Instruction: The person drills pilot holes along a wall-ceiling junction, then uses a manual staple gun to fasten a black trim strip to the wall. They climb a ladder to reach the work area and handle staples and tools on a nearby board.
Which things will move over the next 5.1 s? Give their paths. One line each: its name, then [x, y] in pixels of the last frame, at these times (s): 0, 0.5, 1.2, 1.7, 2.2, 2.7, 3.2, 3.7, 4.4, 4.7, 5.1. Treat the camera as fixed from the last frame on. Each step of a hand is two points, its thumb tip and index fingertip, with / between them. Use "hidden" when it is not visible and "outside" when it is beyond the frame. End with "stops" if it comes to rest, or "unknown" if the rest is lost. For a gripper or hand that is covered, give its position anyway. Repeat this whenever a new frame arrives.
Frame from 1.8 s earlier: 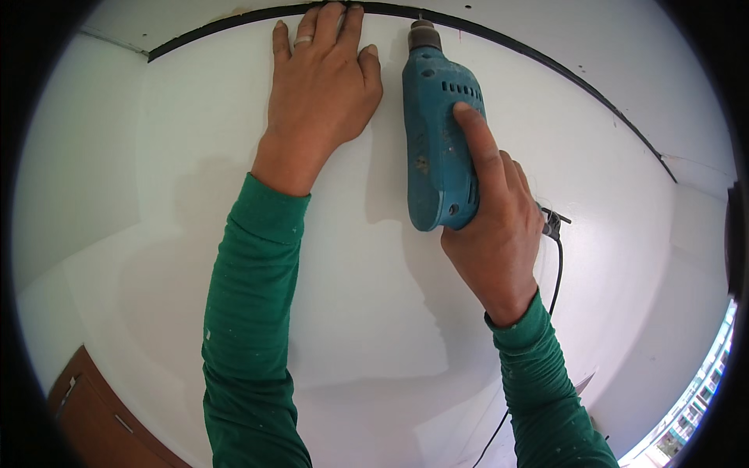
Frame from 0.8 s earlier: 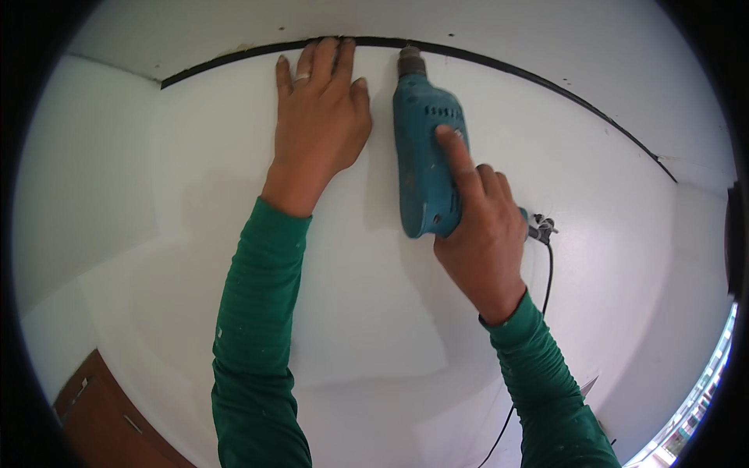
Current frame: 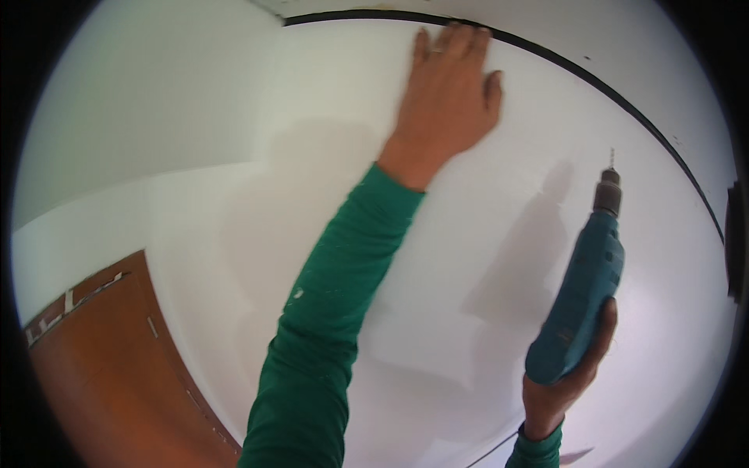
teal corded electric drill: [582, 290] [568, 289] [524, 285] [514, 298] [548, 258] [559, 206] [554, 190] [547, 186] [550, 186] [556, 184] [554, 180]
left hand: [495, 79]/[481, 36] [486, 413]/[507, 314] [538, 336]/[516, 286] [534, 328]/[515, 294] [562, 269]/[552, 241] [577, 218]/[567, 186] [573, 204]/[561, 173] [564, 200]/[554, 170] [572, 199]/[559, 168] [573, 198]/[562, 168] [576, 188]/[558, 159]
right hand: [548, 337]/[613, 304] [524, 341]/[600, 297] [527, 357]/[536, 303] [603, 149]/[606, 112] [641, 189]/[651, 155] [639, 174]/[648, 138] [642, 170]/[650, 135] unknown

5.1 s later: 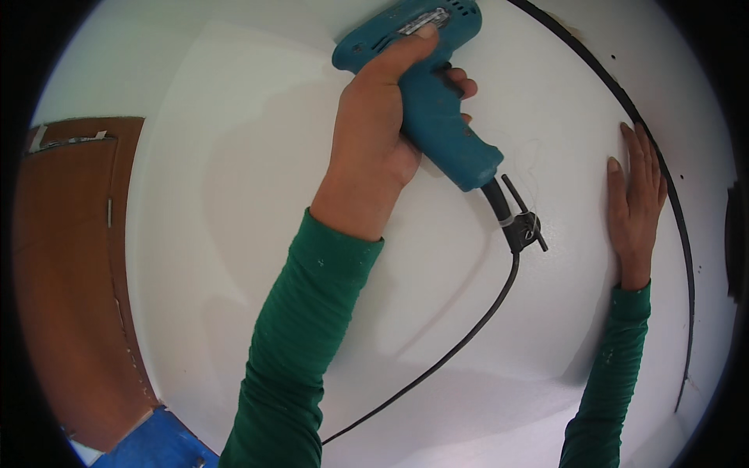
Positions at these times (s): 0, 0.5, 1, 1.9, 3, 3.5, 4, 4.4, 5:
teal corded electric drill: [419, 44] [408, 40] [408, 39] [406, 36] [400, 34] [405, 39] [406, 40] [408, 38] [412, 39]
left hand: [433, 34]/[442, 44] [436, 45]/[436, 49] [437, 46]/[433, 50] [436, 46]/[433, 47] [429, 40]/[423, 45] [432, 43]/[423, 49] [430, 45]/[423, 51] [432, 44]/[425, 53] [436, 47]/[428, 55]

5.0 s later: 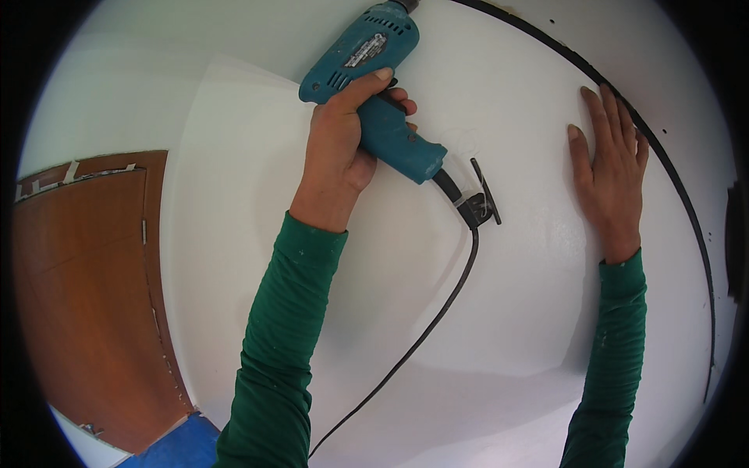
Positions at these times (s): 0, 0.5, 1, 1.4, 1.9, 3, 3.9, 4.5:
teal corded electric drill: [369, 68] [370, 68] [371, 67] [372, 67] [373, 66] [376, 65] stops

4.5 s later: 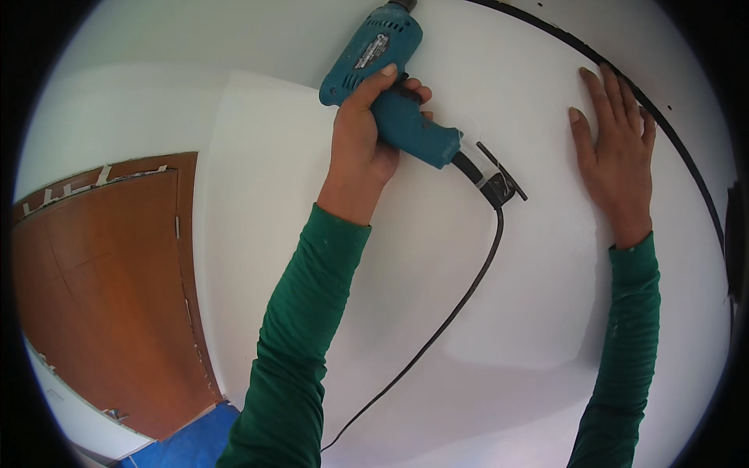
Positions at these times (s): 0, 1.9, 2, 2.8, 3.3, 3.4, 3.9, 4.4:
teal corded electric drill: [377, 68] [391, 407] [395, 418] [366, 419] [331, 426] [329, 429] [324, 424] [316, 425]
left hand: [391, 69]/[399, 69] [359, 402]/[393, 386] [366, 411]/[400, 403] [348, 414]/[364, 415] [317, 420]/[327, 420] [315, 423]/[325, 424] [313, 416]/[324, 416] [305, 417]/[317, 417]

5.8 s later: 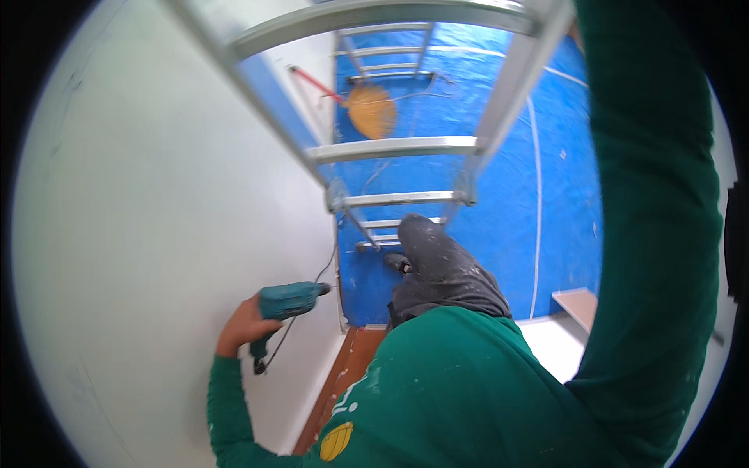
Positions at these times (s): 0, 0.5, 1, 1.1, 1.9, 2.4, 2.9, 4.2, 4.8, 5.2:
teal corded electric drill: [284, 304] [329, 320] [310, 144] [316, 126] [406, 98] [518, 108] [481, 114] [609, 1] hidden hidden
left hand: [279, 325]/[275, 299] [331, 334]/[317, 320] [306, 158]/[299, 144] [314, 140]/[308, 124] [264, 185]/[233, 181] [467, 120]/[426, 110] [470, 102]/[453, 109] [468, 83]/[457, 86] [574, 14]/[568, 14] [607, 38]/[603, 38]
right hand: outside [611, 17]/[608, 16] [433, 69]/[424, 59] [373, 99]/[361, 86] [417, 104]/[416, 96] [515, 106]/[514, 113] [476, 117]/[478, 119] unknown

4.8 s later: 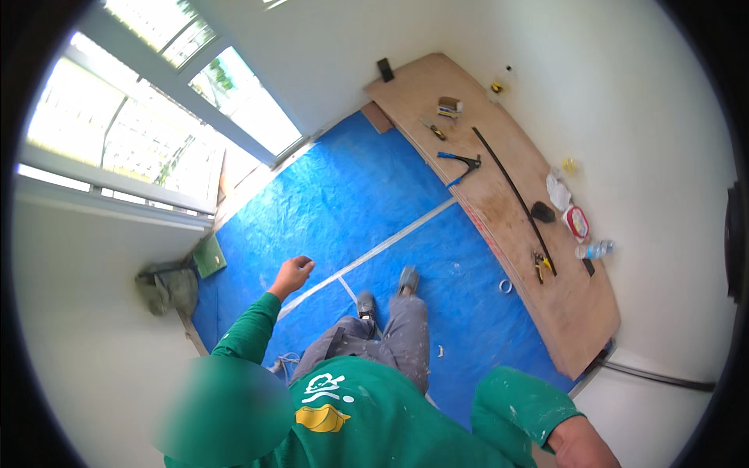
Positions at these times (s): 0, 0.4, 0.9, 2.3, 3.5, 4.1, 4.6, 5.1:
blue-handled black rivet gun: [466, 165] [466, 165] [466, 165] [466, 165] [466, 165] [459, 173] [485, 164] [432, 208]
few small metal rivets: hidden hidden hidden hidden [456, 125] [449, 109] hidden hidden
left hand: [313, 264]/[310, 264] [400, 195]/[397, 196] [366, 141]/[364, 147] [446, 108]/[445, 108] [456, 122]/[457, 125] [451, 109]/[448, 112] [445, 106]/[442, 111] [418, 175]/[416, 170]

